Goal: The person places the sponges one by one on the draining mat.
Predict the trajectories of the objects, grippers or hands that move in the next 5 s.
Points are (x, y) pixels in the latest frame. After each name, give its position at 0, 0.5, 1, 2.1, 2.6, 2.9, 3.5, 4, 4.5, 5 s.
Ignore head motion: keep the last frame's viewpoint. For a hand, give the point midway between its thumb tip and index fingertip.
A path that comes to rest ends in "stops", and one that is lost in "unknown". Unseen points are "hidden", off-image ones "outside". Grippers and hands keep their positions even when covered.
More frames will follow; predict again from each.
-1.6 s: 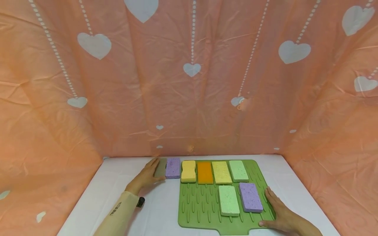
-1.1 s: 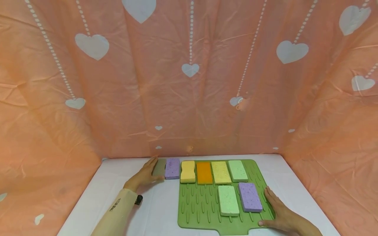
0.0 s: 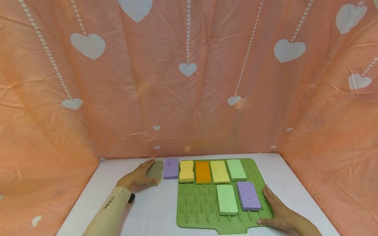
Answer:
gray-brown wavy sponge: (155, 171) (154, 172) (154, 173) (171, 179) (182, 184) (190, 189) (202, 195) (206, 198) stops
left hand: (154, 172) (154, 173) (154, 173) (171, 179) (182, 185) (191, 190) (203, 195) (207, 198) stops

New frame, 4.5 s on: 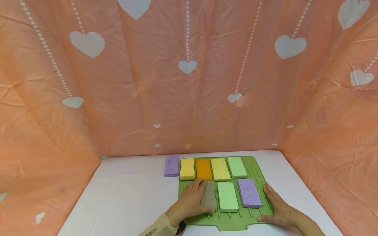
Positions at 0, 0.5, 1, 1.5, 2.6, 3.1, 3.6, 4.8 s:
left hand: (208, 196) (208, 196) (195, 182) (177, 170) (166, 167) (168, 167) (168, 167) (163, 169)

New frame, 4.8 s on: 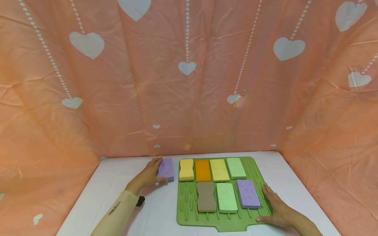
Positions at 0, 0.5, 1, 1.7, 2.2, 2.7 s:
purple rectangular sponge: (165, 169) (167, 176) (171, 182) (177, 191) (183, 196) (187, 197)
left hand: (162, 169) (164, 175) (167, 181) (174, 190) (181, 195) (185, 196)

